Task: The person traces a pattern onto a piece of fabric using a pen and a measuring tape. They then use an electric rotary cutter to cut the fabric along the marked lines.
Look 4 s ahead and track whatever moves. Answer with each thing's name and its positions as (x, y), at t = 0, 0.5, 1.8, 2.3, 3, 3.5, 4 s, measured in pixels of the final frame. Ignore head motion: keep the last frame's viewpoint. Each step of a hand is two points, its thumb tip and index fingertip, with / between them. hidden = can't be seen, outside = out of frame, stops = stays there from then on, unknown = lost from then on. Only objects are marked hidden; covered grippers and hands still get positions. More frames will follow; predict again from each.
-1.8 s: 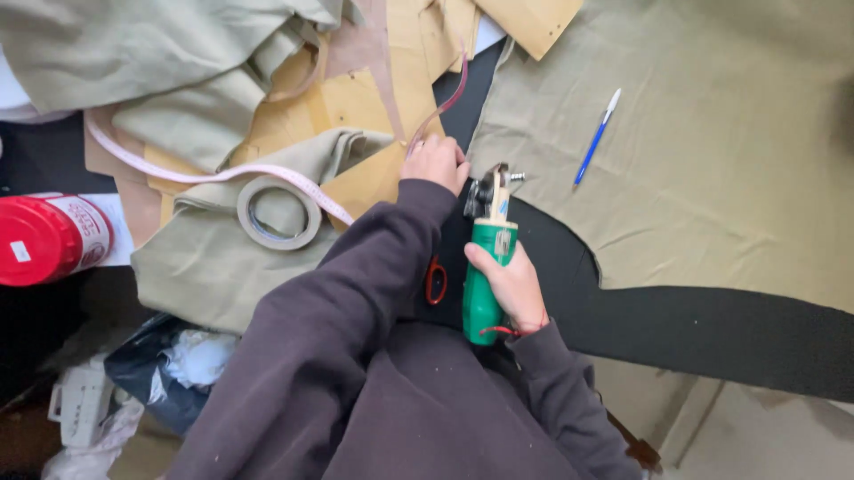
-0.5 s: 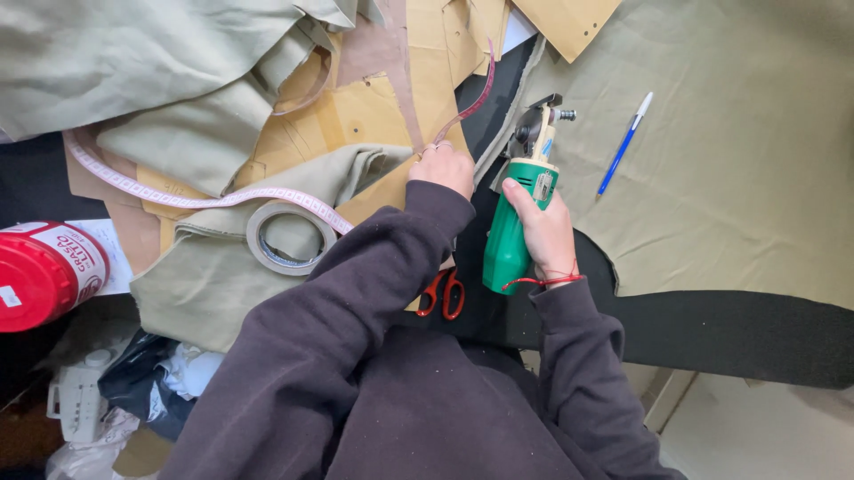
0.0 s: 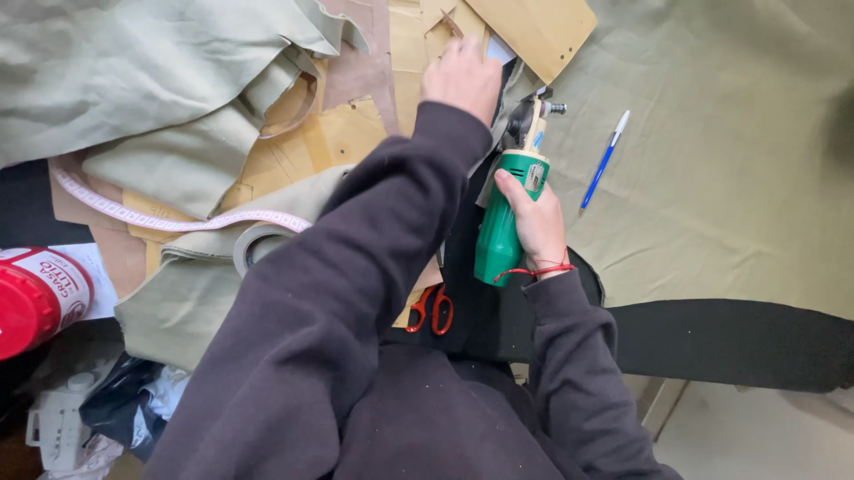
green electric rotary cutter: (515, 191) (509, 193) (523, 172) (538, 128) (562, 95) (628, 315) (708, 478)
narrow khaki fabric strip: (502, 120) (502, 120) (489, 99) (492, 84) (499, 125) (361, 457) hidden
tan cardboard pattern piece: (540, 31) (498, 8) (461, 13) (461, 13) (461, 13) (461, 13) hidden
left hand: (477, 89)/(479, 84) outside (464, 150)/(465, 146) (456, 152)/(453, 147) (459, 163)/(455, 158) (325, 413)/(319, 400) (547, 402)/(553, 382)
right hand: (503, 173)/(501, 171) (496, 177)/(497, 176) (510, 154)/(507, 157) (527, 108)/(522, 120) (546, 100)/(551, 92) (629, 338)/(601, 312) outside/(675, 453)

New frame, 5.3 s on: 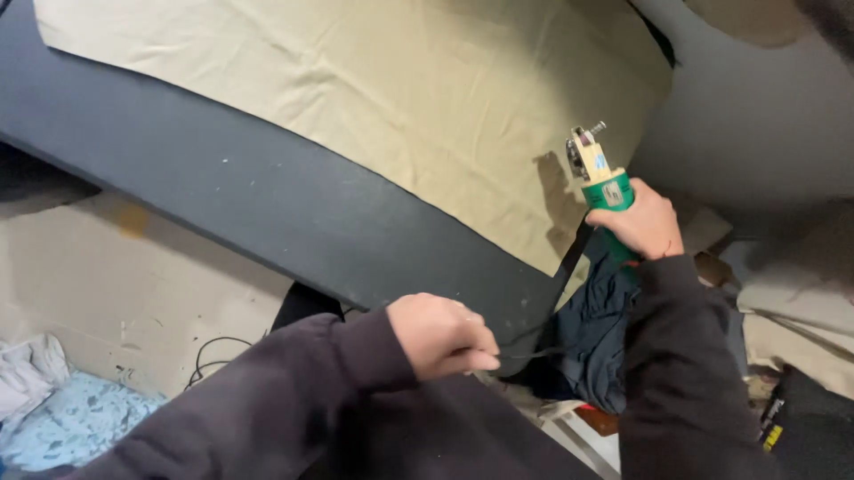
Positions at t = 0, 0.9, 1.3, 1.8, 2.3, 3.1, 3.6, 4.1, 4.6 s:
green electric rotary cutter: (607, 193) (628, 146) (605, 131) (595, 124) (574, 105) (536, 74) (510, 53) (485, 31) (452, 4)
black power cord: (531, 355) (590, 303) (589, 268) (588, 265) (584, 245) (572, 200) (558, 195) (544, 189) (489, 147)
left hand: (488, 355)/(482, 348) (562, 295)/(556, 295) (556, 260)/(549, 266) (551, 262)/(545, 267) (539, 261)/(533, 264) (514, 263)/(510, 267) (498, 258)/(495, 264) (467, 256)/(475, 264) (382, 183)/(398, 203)
right hand: (591, 209)/(615, 188) (636, 172)/(635, 156) (616, 156)/(610, 133) (604, 146)/(592, 122) (578, 128)/(564, 102) (541, 97)/(535, 81) (516, 77)/(512, 58) (493, 58)/(496, 43) (452, 28)/(458, 14)

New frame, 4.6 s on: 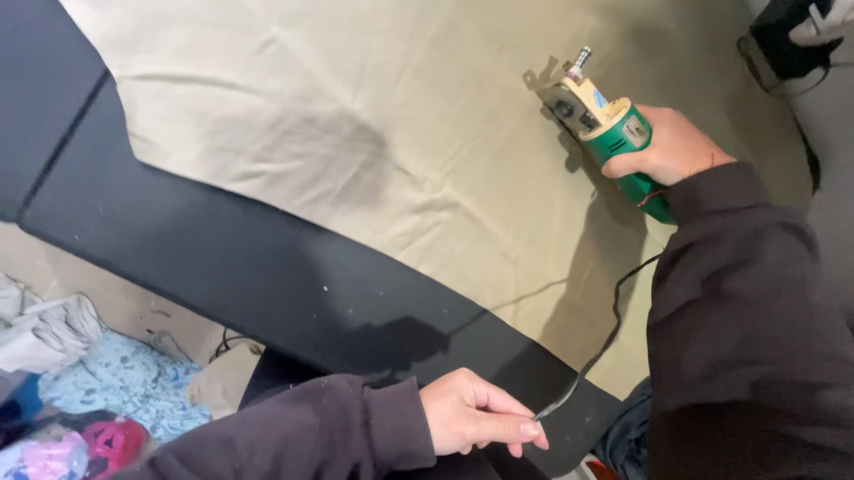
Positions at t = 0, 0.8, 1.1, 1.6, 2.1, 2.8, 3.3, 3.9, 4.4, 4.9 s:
green electric rotary cutter: (612, 133) (559, 63) (531, 30) outside outside outside outside outside outside outside
black power cord: (617, 317) (541, 247) (508, 219) (464, 179) (428, 154) (387, 114) (369, 90) (350, 68) (335, 59) (304, 102)
left hand: (532, 428)/(541, 442) (457, 360)/(472, 378) (422, 337)/(439, 356) (373, 308)/(395, 329) (344, 290)/(368, 310) (313, 271)/(337, 290) (297, 258)/(324, 278) (288, 244)/(313, 261) (282, 237)/(308, 254) (258, 259)/(288, 272)
right hand: (607, 169)/(613, 140) (553, 104)/(560, 78) (528, 74)/(533, 42) (477, 22)/outside outside outside outside outside outside outside

